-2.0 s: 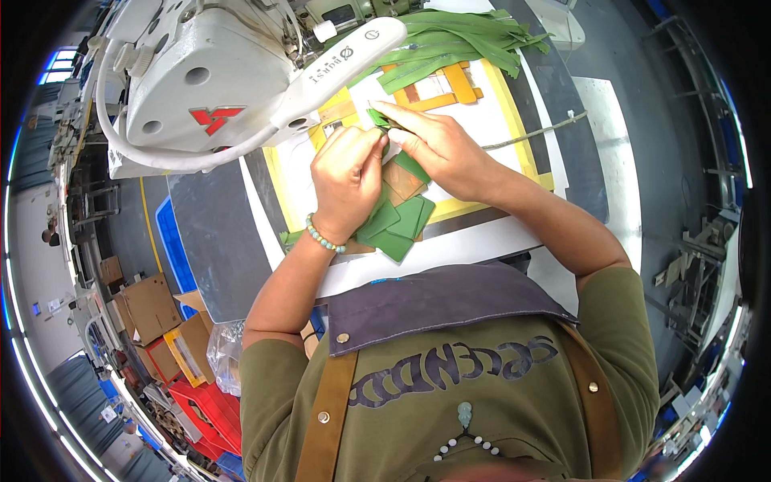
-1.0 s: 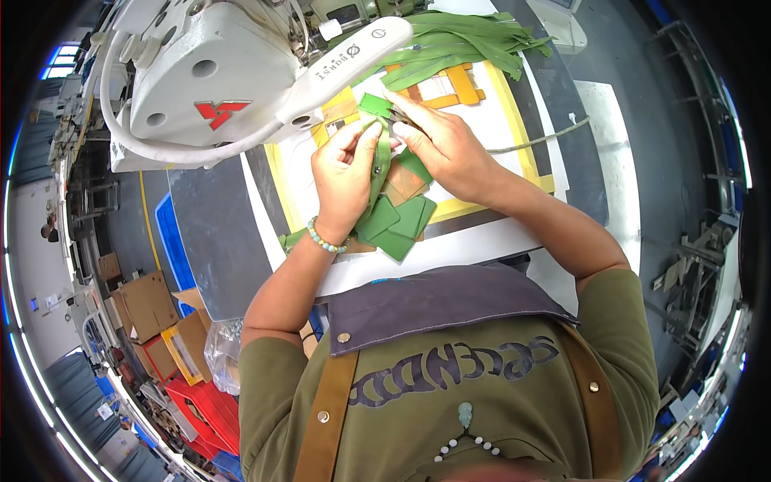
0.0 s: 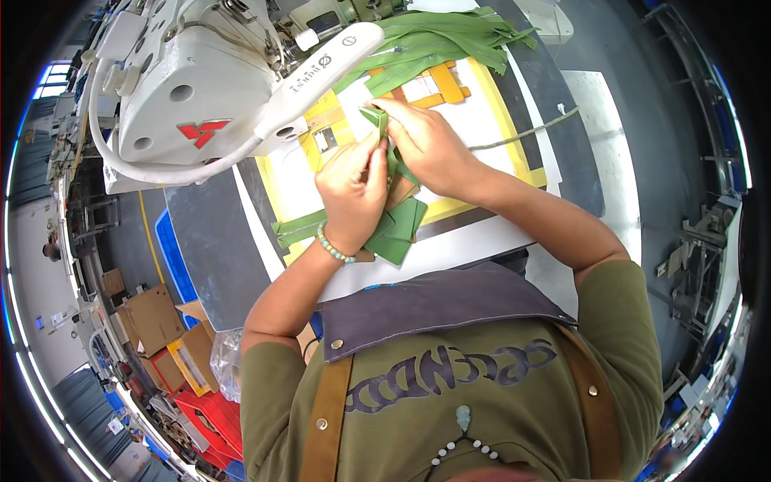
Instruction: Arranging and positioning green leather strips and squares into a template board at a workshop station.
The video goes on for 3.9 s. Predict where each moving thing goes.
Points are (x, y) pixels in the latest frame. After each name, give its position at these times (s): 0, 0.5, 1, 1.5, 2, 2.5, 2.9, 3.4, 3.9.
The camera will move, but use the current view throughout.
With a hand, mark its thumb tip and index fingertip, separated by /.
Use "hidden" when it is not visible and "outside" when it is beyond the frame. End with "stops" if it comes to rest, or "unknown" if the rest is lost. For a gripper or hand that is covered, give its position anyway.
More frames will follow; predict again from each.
black thread snips: (384, 119) (382, 114) (384, 119) (432, 46) (404, 119) (403, 124) (389, 125) (382, 130) hidden
green zipper strip: (390, 169) (372, 180) (371, 187) (356, 201) (362, 205) (363, 214) (359, 208) (375, 205) (373, 227)
small green leather tab: (375, 117) (358, 113) (360, 117) (366, 126) (365, 121) (368, 130) (357, 122) (363, 132) (377, 176)
left hand: (379, 148)/(378, 141) (366, 137)/(372, 130) (364, 137)/(372, 131) (354, 143)/(366, 145) (353, 128)/(359, 142) (376, 138)/(384, 141) (356, 136)/(372, 139) (366, 144)/(379, 151) (382, 191)/(382, 204)
right hand: (389, 127)/(376, 107) (391, 128)/(374, 95) (392, 135)/(377, 99) (436, 56)/(425, 35) (388, 138)/(376, 97) (390, 136)/(385, 119) (394, 141)/(375, 103) (390, 146)/(374, 119) (419, 85)/(407, 62)

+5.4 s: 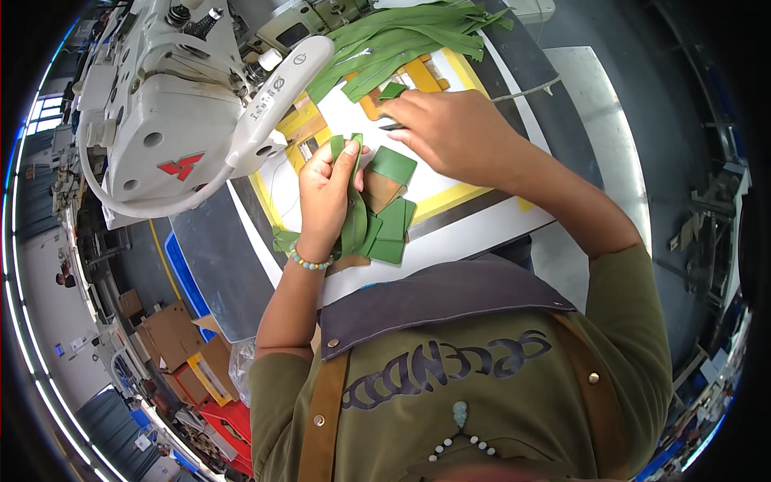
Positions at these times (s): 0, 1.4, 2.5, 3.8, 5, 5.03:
black thread snips: (393, 127) (401, 91) (555, 6) hidden (471, 124) (476, 120)
green zipper strip: (354, 217) (340, 229) (342, 33) (388, 6) hidden hidden
small green leather tab: (392, 92) (380, 113) hidden hidden hidden hidden
green zipper strip with leather end: hidden outside outside hidden (426, 145) (422, 144)
left hand: (353, 145)/(367, 151) (320, 176)/(336, 186) (289, 50)/(298, 41) (341, 127)/(337, 105) (357, 119)/(372, 106) (354, 119)/(369, 110)
right hand: (401, 137)/(399, 117) (401, 109)/(389, 84) (539, 5)/(533, 2) outside (436, 79)/(405, 108) (439, 84)/(415, 106)

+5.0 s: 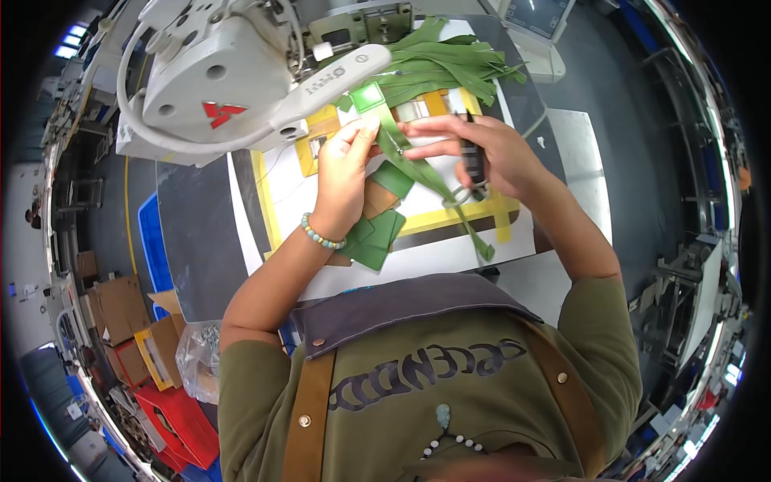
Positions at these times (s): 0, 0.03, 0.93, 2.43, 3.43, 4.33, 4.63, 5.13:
black thread snips: (472, 157) (477, 154) (422, 113) (382, 134) hidden hidden (378, 125) (375, 130)
green zipper strip with leather end: (419, 171) (416, 169) (398, 196) (408, 190) (404, 207) (403, 204) (394, 197) (391, 193)
left hand: (373, 129)/(387, 122) (370, 129)/(384, 125) (371, 142)/(395, 151) (374, 144)/(379, 154) (370, 148)/(373, 146) (371, 144)/(373, 143) (370, 142)/(368, 139) (369, 141)/(368, 151)
right hand: (453, 112)/(418, 131) (454, 117)/(427, 131) (389, 131)/(380, 125) (382, 150)/(375, 118) (378, 135)/(366, 133) (380, 133)/(367, 130) (382, 145)/(375, 123) (382, 144)/(372, 114)

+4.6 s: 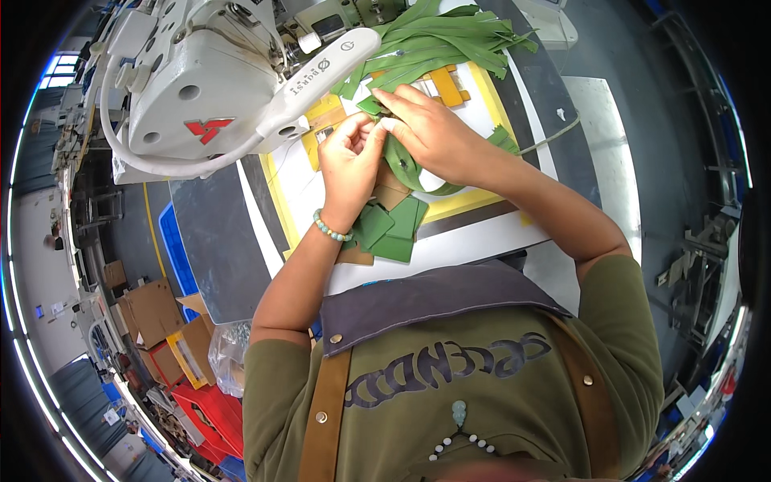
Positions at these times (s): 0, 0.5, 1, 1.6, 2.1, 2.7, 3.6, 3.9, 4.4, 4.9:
black thread snips: (384, 110) (382, 115) (384, 104) (382, 109) (382, 108) (393, 93) (395, 94) (414, 100) (418, 115) (408, 101)
left hand: (379, 128)/(377, 125) (377, 127)/(378, 138) (383, 126)/(377, 137) (364, 117)/(369, 130) (366, 124)/(372, 112) (357, 116)/(380, 112) (377, 124)/(388, 135) (363, 118)/(380, 133) (384, 126)/(396, 143) (396, 140)/(397, 151)
right hand: (390, 131)/(381, 108) (391, 129)/(377, 99) (394, 118)/(377, 103) (393, 126)/(382, 96) (391, 126)/(378, 95) (402, 106)/(381, 74) (405, 104)/(382, 72) (411, 108)/(383, 75) (404, 129)/(379, 104) (396, 116)/(403, 129)

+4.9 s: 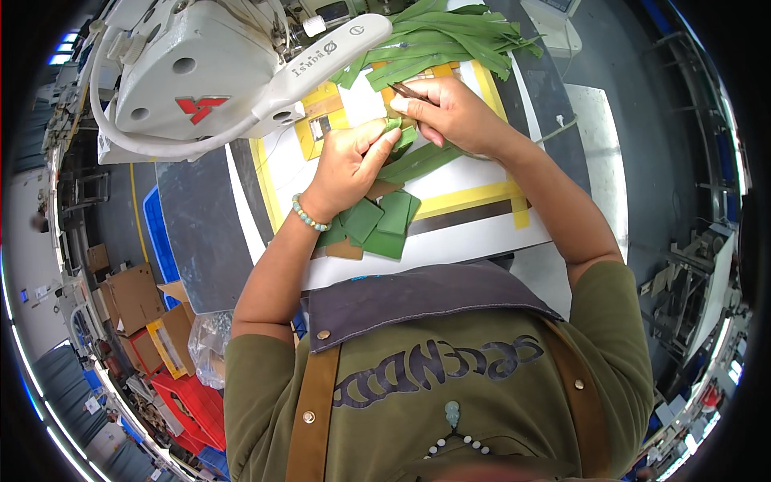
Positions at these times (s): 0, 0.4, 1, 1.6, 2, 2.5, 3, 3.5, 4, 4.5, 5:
black thread snips: (410, 94) (407, 108) (416, 98) (405, 121) (404, 125) (410, 114) (417, 103) (414, 86) (420, 92) (420, 108) (420, 124)
left hand: (394, 133)/(393, 144) (385, 116)/(384, 116) (382, 123)/(376, 124) (377, 117)/(375, 112) (376, 121)/(377, 112) (377, 118)/(376, 113) (380, 117)/(382, 116) (381, 121)/(386, 132) (377, 113)/(375, 115) stops
right hand: (396, 108)/(402, 123) (398, 113)/(398, 103) (393, 106)/(405, 107) (401, 111)/(398, 132) (395, 111)/(397, 136) (391, 107)/(399, 136) (383, 122)/(395, 100) (394, 95)/(400, 101) (398, 95)/(408, 102) (395, 103)/(396, 129) (393, 101)/(399, 130)

